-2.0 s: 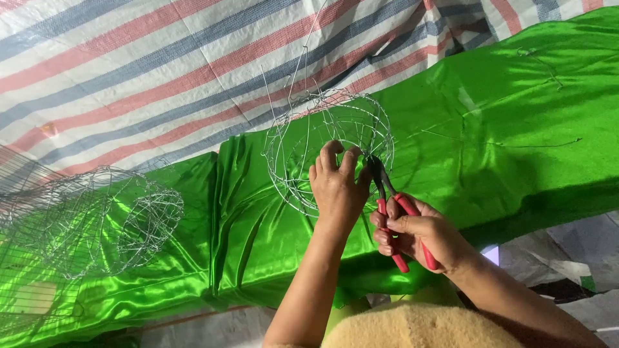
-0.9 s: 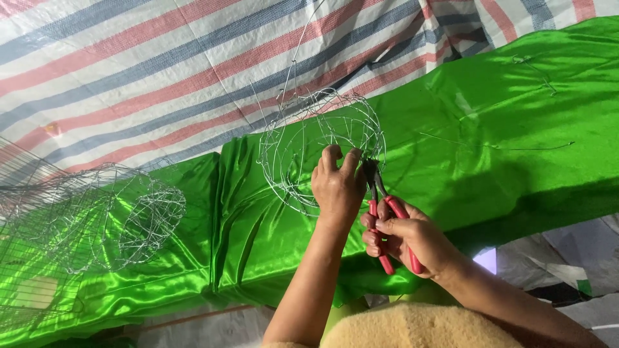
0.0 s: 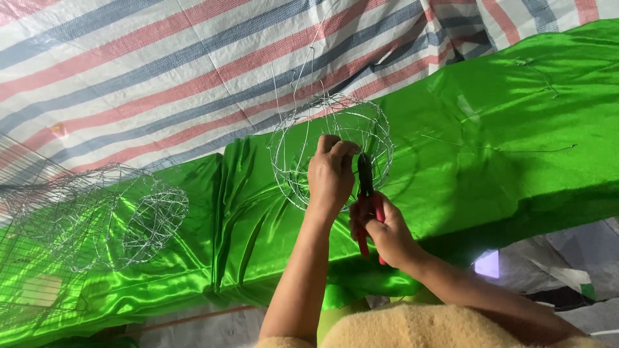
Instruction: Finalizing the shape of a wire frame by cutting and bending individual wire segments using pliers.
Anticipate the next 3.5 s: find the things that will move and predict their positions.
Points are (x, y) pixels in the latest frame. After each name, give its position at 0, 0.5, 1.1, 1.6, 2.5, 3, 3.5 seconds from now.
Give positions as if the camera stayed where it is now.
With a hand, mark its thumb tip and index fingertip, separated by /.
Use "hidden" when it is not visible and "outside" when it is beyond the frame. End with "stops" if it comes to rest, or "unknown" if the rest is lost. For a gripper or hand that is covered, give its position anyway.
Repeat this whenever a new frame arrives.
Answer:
red-handled pliers: (367, 202) (366, 194) (381, 215) (375, 218) (364, 203) (366, 198) (365, 192)
left hand: (351, 150)/(356, 152) (346, 150)/(352, 152) (333, 153)/(340, 155) (323, 163)/(329, 159) (331, 153)/(339, 153) (333, 153)/(339, 155) (336, 153)/(342, 156)
right hand: (360, 217)/(357, 216) (363, 203)/(365, 197) (410, 227)/(390, 203) (396, 224)/(390, 212) (382, 244)/(356, 220) (376, 229)/(367, 218) (366, 210)/(368, 199)

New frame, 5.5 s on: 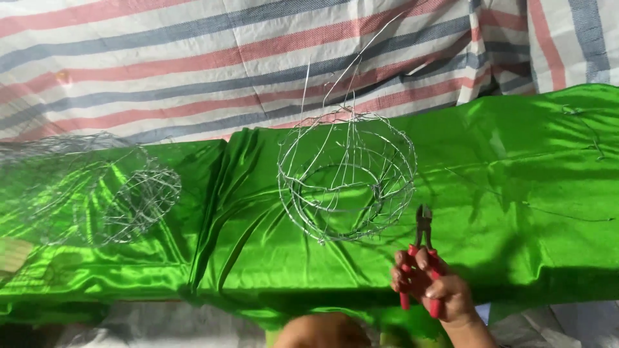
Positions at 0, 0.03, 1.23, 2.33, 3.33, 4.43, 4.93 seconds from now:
red-handled pliers: (423, 254) (424, 258) (411, 255) (396, 265) (400, 246) (406, 264) (413, 277)
right hand: (432, 295)/(423, 271) (436, 301)/(426, 276) (432, 245)/(426, 240) (419, 310)/(385, 282) (392, 281)/(386, 277) (423, 295)/(386, 264) (456, 309)/(390, 261)

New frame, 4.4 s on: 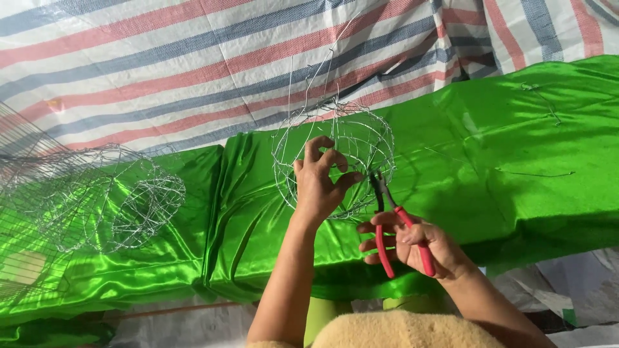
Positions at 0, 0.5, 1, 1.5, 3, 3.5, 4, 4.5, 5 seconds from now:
red-handled pliers: (392, 218) (396, 222) (389, 215) (398, 227) (406, 260) (408, 262) (410, 264) (413, 265) (414, 267)
round wire frame with protruding ends: (334, 160) (339, 159) (340, 159) (342, 162) (347, 169) stops
left hand: (364, 176)/(342, 170) (350, 171)/(350, 164) (361, 183)/(350, 167) (374, 190)/(361, 178) (390, 215)/(365, 199) (387, 212)/(365, 200) (385, 211)/(364, 201) (387, 211)/(368, 206) (389, 214)/(369, 209)
right hand: (409, 243)/(375, 221) (433, 241)/(376, 212) (429, 236)/(361, 200) (436, 242)/(365, 209) (455, 290)/(373, 247) (457, 290)/(378, 250) stops

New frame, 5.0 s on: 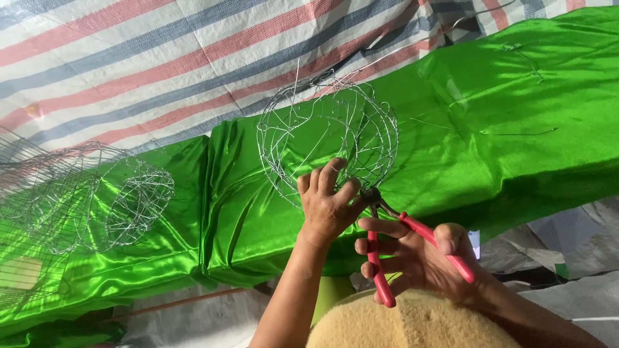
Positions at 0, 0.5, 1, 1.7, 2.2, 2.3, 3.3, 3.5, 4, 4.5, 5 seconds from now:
red-handled pliers: (399, 235) (398, 236) (398, 237) (402, 236) (398, 221) (397, 213) (381, 214) (375, 212) (388, 174) (383, 168) (376, 160)
round wire frame with protruding ends: (328, 144) (326, 144) (326, 144) (325, 143) (316, 143) (312, 143) (316, 136) (315, 138) (315, 139) (313, 140) (309, 143)
left hand: (374, 186)/(353, 183) (369, 185)/(352, 184) (373, 187)/(353, 183) (369, 185)/(355, 183) (347, 162)/(333, 149) (332, 151)/(323, 146) (333, 146)/(332, 132) (339, 144)/(334, 135) (345, 158)/(330, 154) (341, 156)/(339, 153) (340, 160)/(335, 149)
right hand: (443, 255)/(363, 223) (441, 257)/(367, 228) (436, 256)/(381, 233) (427, 262)/(407, 239) (438, 256)/(364, 223) (434, 250)/(366, 214) (409, 246)/(357, 219) (405, 249)/(349, 213) (411, 212)/(379, 178) (408, 198)/(383, 173) (399, 193)/(376, 164)

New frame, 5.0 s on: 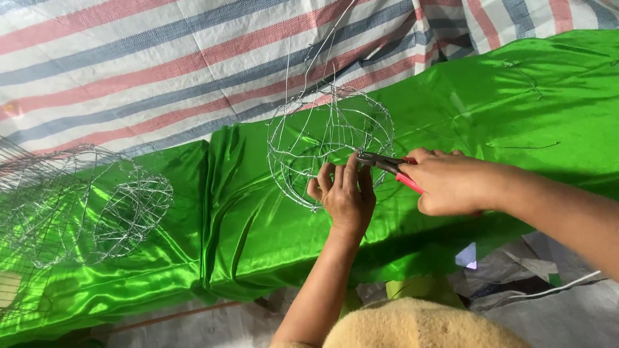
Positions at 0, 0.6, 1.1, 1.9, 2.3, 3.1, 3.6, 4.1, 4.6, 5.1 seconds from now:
red-handled pliers: (401, 168) (405, 172) (407, 173) (408, 174) (409, 173) (417, 195) (397, 196) (384, 189) (381, 190) (378, 193)
left hand: (363, 167)/(359, 156) (365, 169)/(362, 162) (366, 169)/(365, 169) (364, 172)/(365, 168) (364, 171)/(365, 167) (361, 164)/(359, 161) (358, 158)/(349, 152) (350, 157)/(343, 157) (345, 156)/(339, 152) (340, 157)/(335, 152)
right hand: (429, 203)/(400, 172) (434, 198)/(412, 186) (435, 196)/(419, 188) (437, 200)/(419, 183) (438, 197)/(420, 183) (427, 207)/(394, 200) (410, 235)/(376, 202) (399, 228)/(363, 199) (391, 232)/(355, 189) (387, 238)/(356, 188)

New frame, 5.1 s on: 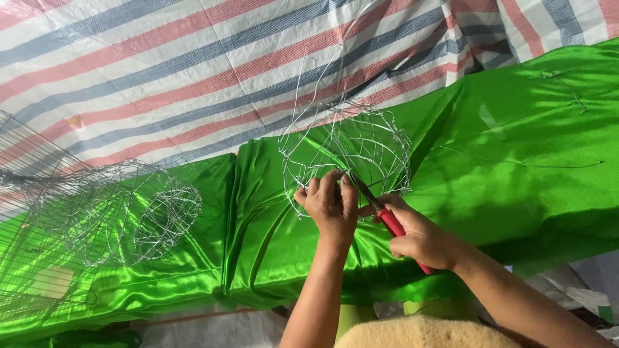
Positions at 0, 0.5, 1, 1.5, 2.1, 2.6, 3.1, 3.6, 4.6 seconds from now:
red-handled pliers: (386, 216) (405, 216) (405, 218) (409, 223) (422, 218) (428, 222) (504, 207) (504, 188) (519, 206)
round wire frame with protruding ends: (345, 163) (375, 164) (377, 167) (381, 166) (398, 158) (400, 153) (411, 155) stops
left hand: (349, 178)/(345, 173) (376, 175)/(371, 172) (373, 176)/(371, 174) (368, 183)/(369, 176) (362, 191)/(373, 174) (385, 189)/(382, 174) (295, 180)/(290, 164) (268, 188)/(263, 177) (342, 171)/(336, 157)
right hand: (394, 262)/(365, 209) (406, 259)/(377, 210) (411, 247)/(391, 229) (413, 259)/(397, 241) (429, 262)/(405, 236) (435, 262)/(408, 234) (491, 228)/(484, 209) (489, 199)/(501, 199) (493, 157)/(483, 147)

